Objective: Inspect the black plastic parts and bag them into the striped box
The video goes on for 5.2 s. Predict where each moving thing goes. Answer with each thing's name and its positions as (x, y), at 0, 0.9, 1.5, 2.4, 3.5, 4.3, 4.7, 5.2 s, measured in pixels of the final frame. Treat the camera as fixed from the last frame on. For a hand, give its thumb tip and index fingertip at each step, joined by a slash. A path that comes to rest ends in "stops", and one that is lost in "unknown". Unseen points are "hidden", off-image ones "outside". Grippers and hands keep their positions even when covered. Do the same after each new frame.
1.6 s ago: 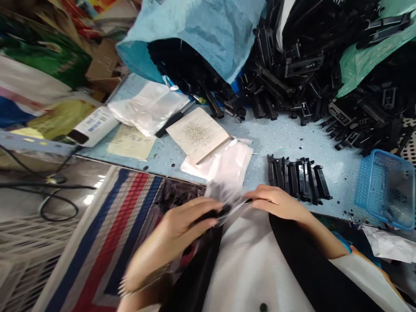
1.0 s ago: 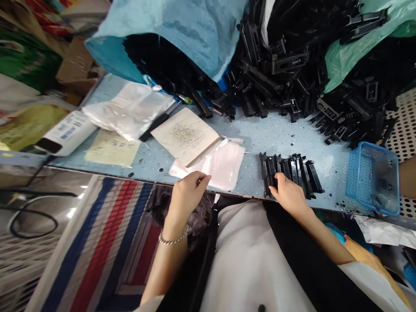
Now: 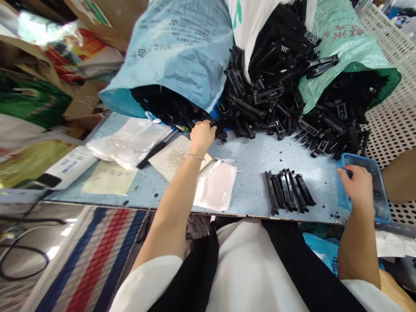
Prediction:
black plastic part: (348, 173) (353, 183) stops
black plastic part: (216, 130) (253, 191) (234, 183) (238, 187) (217, 190) hidden hidden hidden
black plastic part: hidden hidden (270, 191) (270, 191) (270, 191) (261, 194) (230, 197) (226, 194)
left hand: (213, 128)/(212, 125) (254, 194)/(254, 171) (240, 188)/(229, 172) (215, 186)/(211, 187) (231, 227)/(241, 208) (218, 188)/(217, 190) (205, 187)/(210, 186) (199, 192)/(203, 172)
right hand: (341, 170)/(340, 171) (259, 180)/(265, 180) (247, 202)/(244, 197) (249, 197)/(246, 205) (226, 224)/(224, 213) (272, 202)/(272, 200) (236, 205)/(237, 208) (234, 200)/(226, 207)

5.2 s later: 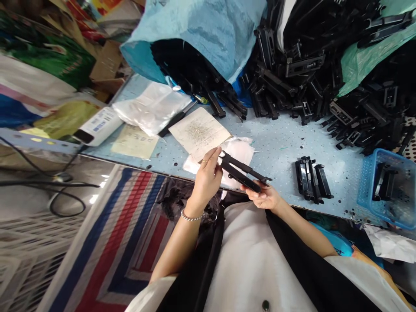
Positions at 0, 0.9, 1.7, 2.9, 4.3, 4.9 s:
black plastic part: (244, 172) (182, 208) hidden hidden hidden hidden
black plastic part: (306, 179) (305, 176) (280, 161) (249, 165) hidden hidden
black plastic part: (322, 182) (322, 182) (322, 182) (322, 182) (316, 181) (299, 170)
small clear plastic bag: (231, 162) (184, 209) hidden hidden hidden hidden
small clear plastic bag: hidden hidden (234, 161) (247, 160) hidden hidden
left hand: (217, 166)/(223, 147) (187, 209)/(189, 203) (236, 161)/(233, 165) (257, 203)/(269, 188) (214, 198)/(212, 201) (234, 161)/(231, 164)
right hand: (249, 180)/(241, 185) (304, 182)/(304, 178) (287, 169)/(283, 169) (253, 188)/(257, 189) (316, 181)/(315, 175) (299, 185)/(297, 185)

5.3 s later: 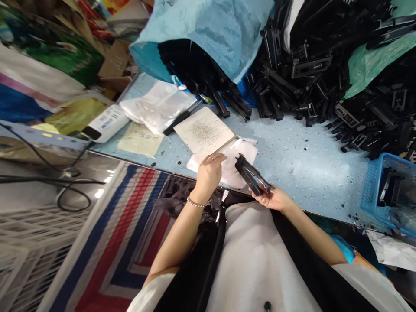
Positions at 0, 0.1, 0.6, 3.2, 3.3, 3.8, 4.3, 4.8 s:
black plastic part: (252, 176) (252, 175) hidden hidden (141, 202) (138, 213) (127, 248) (133, 249)
small clear plastic bag: (234, 165) (235, 163) (259, 161) (255, 184) (257, 184) (227, 186) (192, 217) (196, 220)
left hand: (222, 162)/(229, 158) (223, 164)/(231, 155) (262, 198)/(270, 183) unknown
right hand: (256, 187)/(254, 186) (256, 187)/(252, 187) (262, 182)/(263, 181) (246, 163)/(254, 162) (248, 163)/(255, 162) (221, 180)/(224, 177) (194, 197)/(196, 199) (204, 220)/(203, 207)

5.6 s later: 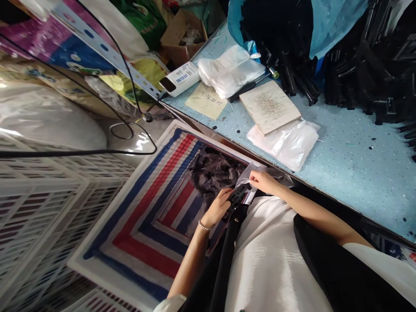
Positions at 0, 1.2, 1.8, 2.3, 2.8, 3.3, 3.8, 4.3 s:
small clear plastic bag: (255, 179) (267, 183) (258, 184) (265, 183) (273, 178) (293, 143) (290, 147) (291, 148)
left hand: (229, 204)/(237, 194) (233, 195)/(234, 189) (230, 188)/(235, 189) unknown
right hand: (252, 181)/(251, 182) (246, 188)/(248, 188) (241, 200)/(239, 203) (245, 193)/(243, 195) (276, 155)/(269, 159) (304, 139)/(303, 125) (279, 153)/(279, 140) (296, 143)/(292, 136)

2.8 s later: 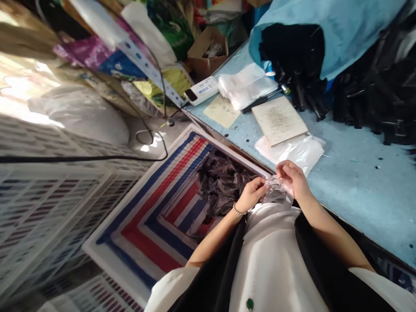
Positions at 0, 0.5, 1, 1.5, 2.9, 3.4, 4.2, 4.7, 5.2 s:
small clear plastic bag: (276, 188) (298, 156) (295, 159) (296, 160) hidden hidden hidden hidden hidden
black plastic part: hidden hidden hidden hidden (403, 176) (409, 175) (402, 167) (365, 191) outside
black plastic part: hidden hidden hidden hidden hidden hidden hidden (414, 127) (389, 158)
left hand: (271, 187)/(269, 187) (283, 146)/(289, 132) (282, 144)/(288, 130) (278, 148)/(285, 138) (390, 169)/(370, 172) (393, 163)/(376, 173) (395, 160)/(376, 166) (346, 180)/(349, 172) (408, 154)/(390, 157)
right hand: (281, 167)/(274, 170) (310, 153)/(310, 140) (284, 164)/(285, 151) (301, 156)/(298, 150) (373, 194)/(361, 198) (373, 194)/(369, 201) (365, 191)/(357, 196) (387, 138)/(396, 130) (397, 175)/(393, 164)

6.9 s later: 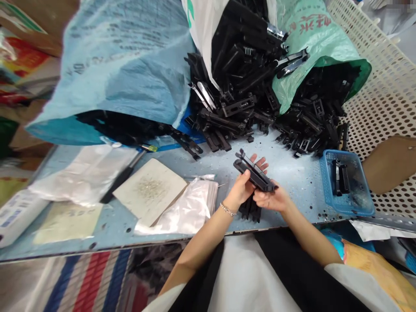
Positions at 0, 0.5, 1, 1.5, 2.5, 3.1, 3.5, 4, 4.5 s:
black plastic part: (255, 172) (244, 184) (229, 182) (248, 202) (248, 202) (248, 202) (248, 202) hidden hidden
black plastic part: hidden hidden hidden (264, 115) (239, 187) (229, 196) (239, 199) hidden hidden
black plastic part: hidden hidden hidden hidden hidden hidden (224, 130) (241, 180) (227, 179)
left hand: (251, 170)/(258, 161) (254, 181)/(248, 176) (236, 174)/(227, 166) (237, 184)/(236, 173) (243, 172)/(245, 173) (228, 183)/(226, 177) (232, 179)/(226, 167) (238, 176)/(238, 164) (227, 175)/(225, 164)
right hand: (265, 176)/(256, 187) (252, 166)/(251, 177) (238, 202)/(240, 202) (269, 122)/(270, 119) (250, 179)/(249, 172) (241, 157)/(239, 154) (238, 135)/(237, 138) (248, 174)/(249, 165) (233, 201)/(240, 199)

